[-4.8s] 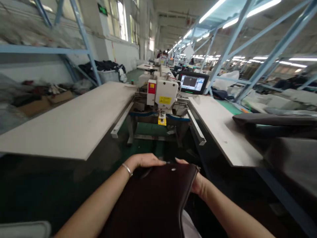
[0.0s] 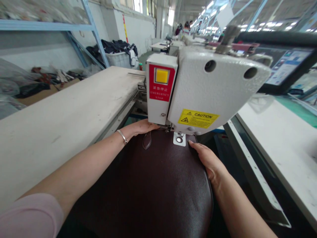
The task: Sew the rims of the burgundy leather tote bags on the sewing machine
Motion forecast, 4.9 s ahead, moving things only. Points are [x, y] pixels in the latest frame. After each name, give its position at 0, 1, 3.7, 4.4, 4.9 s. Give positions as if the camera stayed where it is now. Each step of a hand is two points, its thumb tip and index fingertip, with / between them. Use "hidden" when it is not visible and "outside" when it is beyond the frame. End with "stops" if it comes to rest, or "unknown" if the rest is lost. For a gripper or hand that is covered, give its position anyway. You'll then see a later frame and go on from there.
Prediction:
burgundy leather tote bag: [151, 185] [153, 186] outside outside [180, 233]
left hand: [161, 127]/[163, 125] [161, 127]/[160, 130] outside/[193, 235] [161, 202]/[164, 193] [162, 172]/[160, 170]
right hand: [187, 143]/[183, 141] [186, 141]/[185, 138] [154, 185]/[160, 188] [195, 193]/[203, 197] [194, 175]/[209, 180]

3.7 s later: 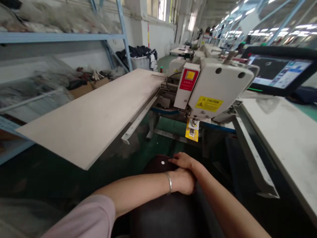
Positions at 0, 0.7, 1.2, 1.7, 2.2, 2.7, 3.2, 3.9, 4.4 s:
burgundy leather tote bag: [166, 202] [190, 186] [189, 175] [194, 163] [194, 158] stops
left hand: [199, 193]/[197, 191] [179, 152]/[181, 151] [179, 139]/[177, 141] [186, 124]/[187, 123] [186, 120]/[186, 121] [184, 121]/[187, 122] [188, 129]/[194, 124] stops
right hand: [169, 159]/[172, 163] [202, 157]/[208, 164] [203, 145]/[213, 153] [206, 131]/[216, 136] [208, 126]/[212, 131] [207, 127]/[211, 130] [207, 126]/[210, 129] [206, 126]/[212, 132] [206, 126]/[208, 131]

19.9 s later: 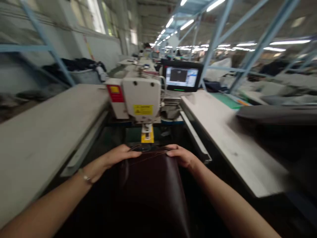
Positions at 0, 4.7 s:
burgundy leather tote bag: [141, 197] [128, 172]
right hand: [163, 156]/[158, 154] [148, 131]/[149, 129]

